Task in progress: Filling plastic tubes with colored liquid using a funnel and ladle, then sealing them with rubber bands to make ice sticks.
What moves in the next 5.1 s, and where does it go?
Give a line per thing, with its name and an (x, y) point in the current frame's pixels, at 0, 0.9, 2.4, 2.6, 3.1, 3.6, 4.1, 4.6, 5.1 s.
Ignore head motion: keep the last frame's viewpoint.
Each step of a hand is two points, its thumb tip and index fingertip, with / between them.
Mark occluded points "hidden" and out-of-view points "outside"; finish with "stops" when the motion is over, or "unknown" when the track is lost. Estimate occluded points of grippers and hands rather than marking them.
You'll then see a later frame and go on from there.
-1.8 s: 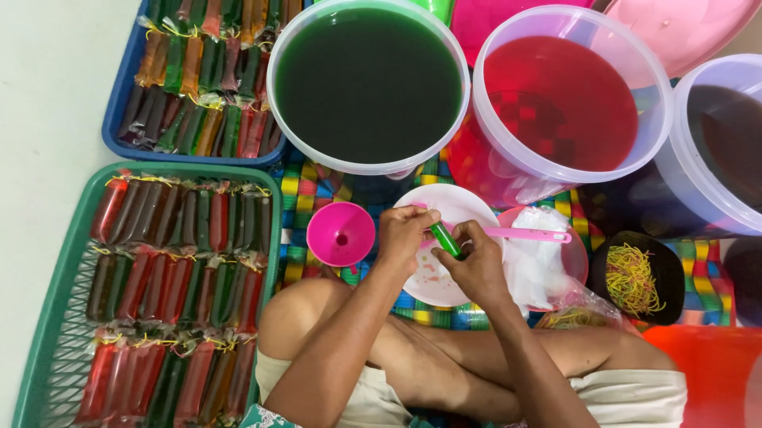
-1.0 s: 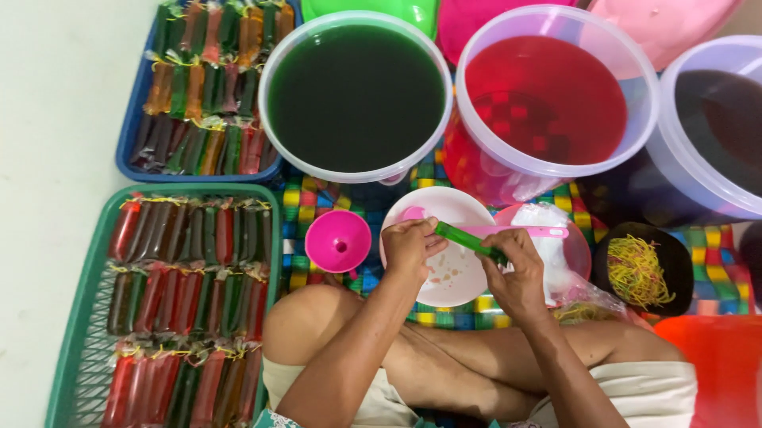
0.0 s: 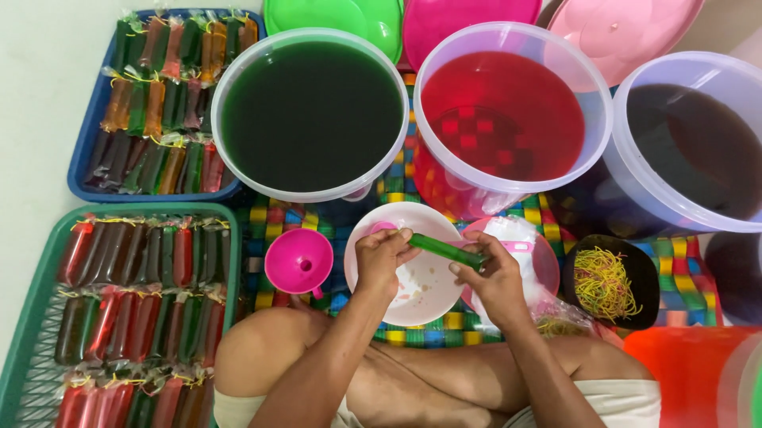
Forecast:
right hand: (450, 268)/(465, 235) (450, 268)/(462, 245) (466, 252)/(451, 280) (464, 252)/(456, 279) (448, 268)/(459, 256) (477, 243)/(445, 274) (467, 256)/(464, 262) (493, 234)/(458, 254) (470, 246)/(458, 270)

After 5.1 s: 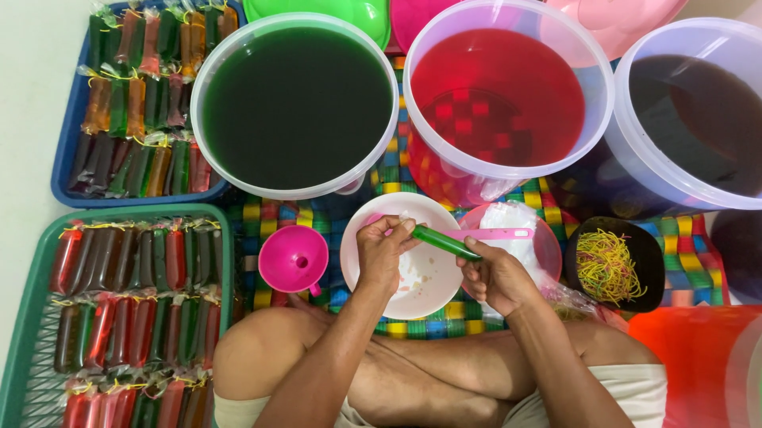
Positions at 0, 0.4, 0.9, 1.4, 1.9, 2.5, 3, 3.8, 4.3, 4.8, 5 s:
green liquid-filled plastic tube: (446, 243) (443, 238) (443, 243) (440, 241) (441, 240) (441, 243) (441, 240) (441, 244) (459, 246) (509, 262) (527, 267)
left hand: (411, 222)/(409, 227) (400, 221)/(399, 226) (405, 219)/(403, 224) (402, 221)/(401, 226) (404, 219)/(403, 227) (402, 222)/(402, 226) (404, 219)/(403, 225) (408, 223)/(411, 226) (431, 222)/(433, 229) (486, 238)/(489, 241) (505, 245)/(510, 247)
right hand: (472, 236)/(460, 261) (454, 255)/(459, 238) (476, 231)/(450, 265) (458, 251)/(456, 251) (462, 245)/(455, 236) (465, 242)/(456, 262) (452, 258)/(457, 238) (460, 256)/(455, 255) (468, 263)/(469, 252) (591, 242)/(595, 228) (604, 252)/(602, 244)

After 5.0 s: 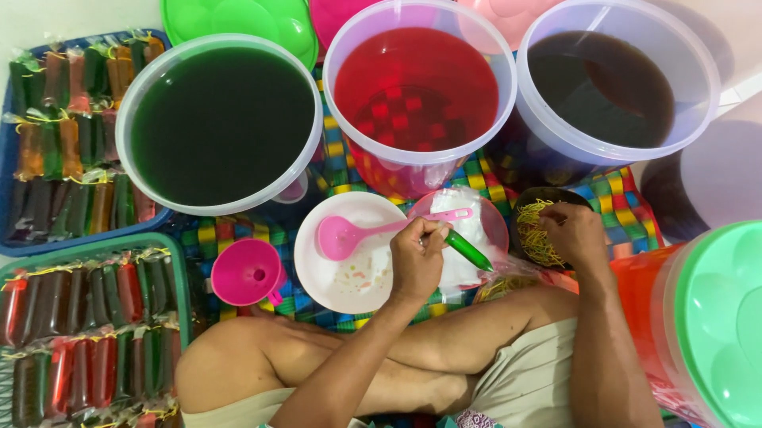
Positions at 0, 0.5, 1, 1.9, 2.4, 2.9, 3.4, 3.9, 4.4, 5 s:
green liquid-filled plastic tube: (467, 248) (472, 252) (467, 250) (508, 252) (531, 246) (522, 251) (519, 254) (515, 247) (565, 247) (383, 279)
thin rubber band: hidden hidden hidden (556, 214) (539, 211) (521, 224) (519, 231) (526, 234) (512, 251) (393, 246)
left hand: (444, 231)/(448, 232) (450, 233)/(455, 235) (445, 233)/(450, 233) (485, 228)/(486, 229) (524, 221)/(524, 221) (511, 231)/(515, 230) (510, 236)/(515, 237) (503, 227)/(509, 229) (524, 212)/(520, 218) (360, 260)/(368, 261)
right hand: (545, 221)/(542, 213) (538, 226)/(536, 222) (551, 218)/(543, 218) (563, 209)/(558, 209) (547, 208)/(544, 208) (526, 229)/(523, 226) (526, 238)/(520, 230) (552, 243)/(547, 252) (506, 276)/(499, 280) (427, 245)/(420, 249)

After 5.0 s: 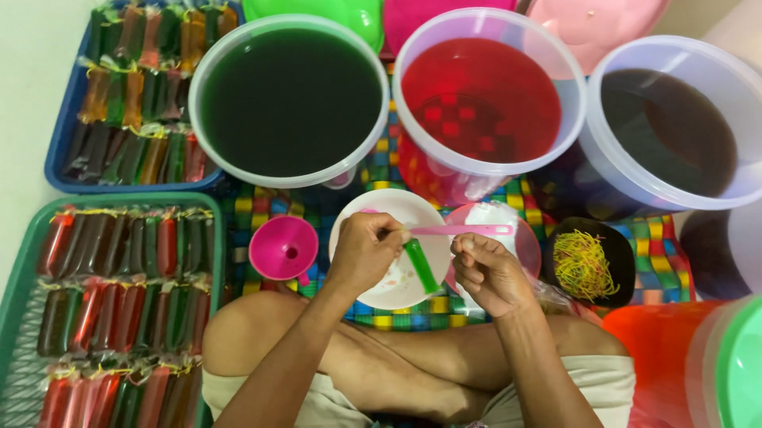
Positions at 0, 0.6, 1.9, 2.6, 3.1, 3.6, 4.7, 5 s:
green liquid-filled plastic tube: (420, 264) (385, 237) (376, 224) (351, 255) (380, 222) (401, 198) (401, 213) (367, 266)
thin rubber band: (433, 235) (381, 231) (365, 233) (358, 227) (377, 212) (377, 213) (369, 242) (387, 236)
left hand: (401, 242)/(409, 244) (354, 218)/(357, 218) (329, 223)/(327, 228) (334, 232)/(333, 232) (354, 209)/(358, 213) (359, 196)/(362, 197) (352, 215)/(354, 216) (362, 231)/(360, 233)
right hand: (467, 241)/(459, 244) (410, 240)/(402, 240) (393, 229)/(386, 225) (379, 217)/(376, 224) (397, 208)/(390, 213) (394, 217)/(386, 218) (383, 257)/(375, 262) (409, 236)/(405, 243)

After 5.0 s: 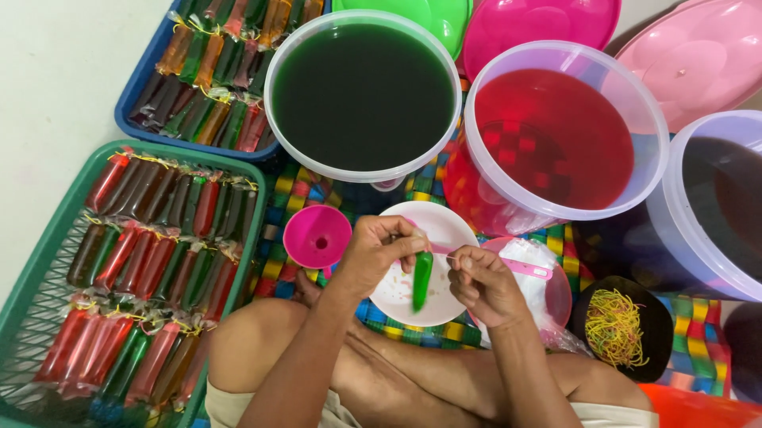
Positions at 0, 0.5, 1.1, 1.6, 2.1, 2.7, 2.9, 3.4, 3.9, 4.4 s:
green liquid-filled plastic tube: (421, 278) (443, 275) (424, 306) (431, 279) (474, 285) (468, 310) (423, 315) (434, 289) (466, 323) (444, 279)
thin rubber band: (439, 253) (446, 250) (434, 272) (442, 255) (435, 272) (447, 286) (450, 285) (446, 262) (434, 278) (450, 258)
left hand: (425, 242)/(421, 244) (422, 236)/(419, 241) (424, 261)/(421, 260) (420, 251)/(423, 251) (432, 257)/(429, 257) (436, 283)/(432, 283) (439, 286)/(435, 285) (424, 254)/(423, 255) (431, 262)/(431, 261) (433, 256)/(435, 256)
right hand: (463, 258)/(456, 264) (472, 254)/(462, 255) (448, 276)/(441, 283) (465, 261)/(454, 261) (469, 279)/(451, 282) (462, 286)/(459, 293) (465, 280)/(460, 287) (471, 272)/(464, 280) (444, 283)/(436, 285) (472, 264)/(463, 268)

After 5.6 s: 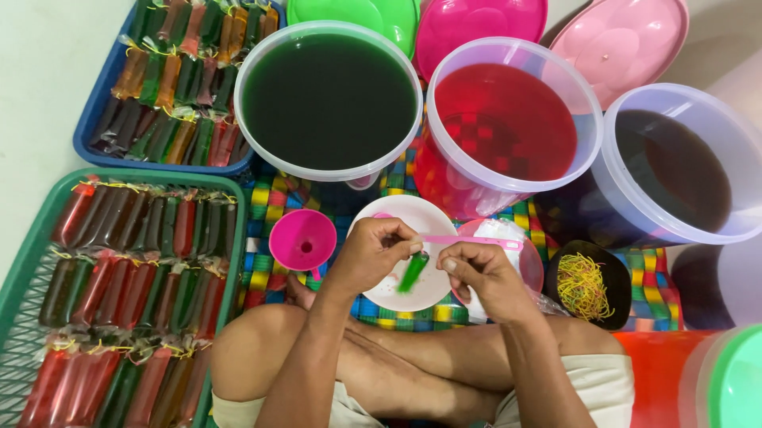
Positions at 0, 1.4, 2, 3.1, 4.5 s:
green liquid-filled plastic tube: (413, 272) (438, 253) (430, 270) (432, 267) (427, 255)
thin rubber band: (432, 257) (443, 239) (446, 248) (454, 262) (449, 247)
left hand: (417, 249)/(419, 247) (434, 236)/(434, 236) (441, 258)/(445, 246) (449, 266)/(449, 265) (442, 252)/(447, 253)
right hand: (447, 264)/(438, 266) (460, 233)/(451, 235) (459, 242)/(452, 248) (455, 266)/(453, 271) (460, 250)/(455, 249)

